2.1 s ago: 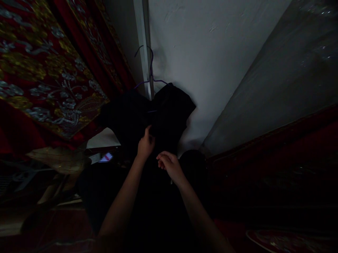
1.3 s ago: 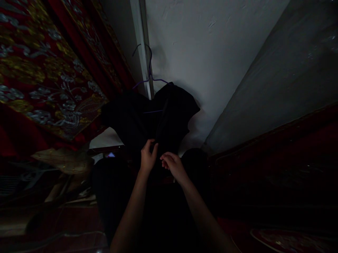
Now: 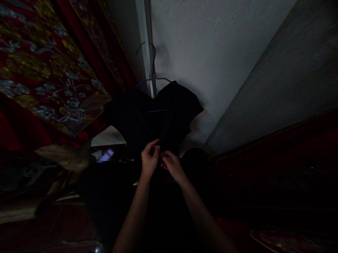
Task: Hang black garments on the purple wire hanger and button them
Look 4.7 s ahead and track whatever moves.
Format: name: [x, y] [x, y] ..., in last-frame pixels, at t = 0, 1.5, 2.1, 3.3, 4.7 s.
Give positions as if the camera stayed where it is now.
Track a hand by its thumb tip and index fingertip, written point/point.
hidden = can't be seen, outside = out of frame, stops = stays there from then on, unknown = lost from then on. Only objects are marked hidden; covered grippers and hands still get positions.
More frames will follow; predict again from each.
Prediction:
left hand: [159, 146]/[159, 140] [156, 149]/[156, 148] [158, 152]/[158, 150] [161, 151]/[162, 152] [159, 156]/[157, 158]
right hand: [162, 156]/[160, 156] [155, 145]/[155, 150] [159, 149]/[156, 153] [162, 144]/[160, 148] [156, 111]/[154, 118]

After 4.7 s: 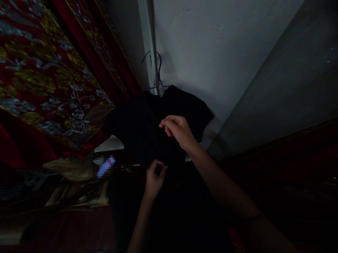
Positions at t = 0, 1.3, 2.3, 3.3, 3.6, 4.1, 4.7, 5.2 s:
black short-sleeved garment: [158, 142] [162, 134] [167, 153] [175, 161] [162, 152] stops
purple wire hanger: [159, 85] [159, 85] [150, 94] [168, 90] stops
left hand: [165, 165]/[163, 166] [156, 114]/[157, 115] [146, 150]/[147, 154] [164, 163]/[167, 160] [149, 153]/[149, 152] [135, 154]/[135, 152] [134, 145]/[130, 145] [138, 150]/[133, 151]
right hand: [162, 120]/[160, 127] [160, 123]/[162, 130] [162, 162]/[161, 167] [179, 130]/[172, 130] [162, 123]/[158, 116] [185, 124]/[182, 126] [186, 125]/[183, 127] [186, 129]/[178, 125]

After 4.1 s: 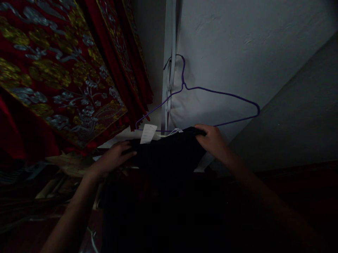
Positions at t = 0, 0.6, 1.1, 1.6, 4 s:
black short-sleeved garment: [166, 165] [167, 164] [167, 164] [165, 162] [197, 167]
purple wire hanger: [186, 98] [186, 98] [186, 98] [186, 98] [170, 100]
left hand: [139, 159]/[138, 156] [138, 149]/[135, 148] [142, 155]/[137, 155] [135, 147]/[128, 147] [162, 101]/[170, 111]
right hand: [196, 135]/[193, 137] [197, 136]/[194, 138] [197, 141]/[188, 135] [192, 132]/[193, 137] [212, 184]/[199, 168]

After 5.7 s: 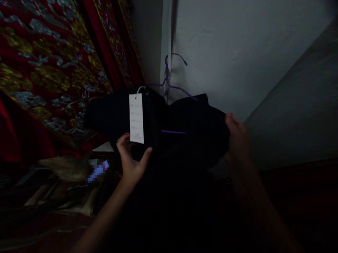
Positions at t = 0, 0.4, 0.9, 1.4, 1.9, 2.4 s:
black short-sleeved garment: [164, 151] [166, 156] [166, 159] [158, 154] [160, 155] [166, 156]
purple wire hanger: [167, 91] [166, 101] stops
left hand: [151, 149]/[130, 136] [142, 143]/[136, 142] [126, 148]/[120, 141] [148, 156]/[149, 159] [158, 181]/[163, 172] [162, 178]/[163, 179]
right hand: [227, 112]/[219, 119] [222, 126]/[215, 129] [217, 130]/[210, 131] [166, 167]/[160, 182] [166, 174]/[164, 186] [165, 178]/[161, 189]

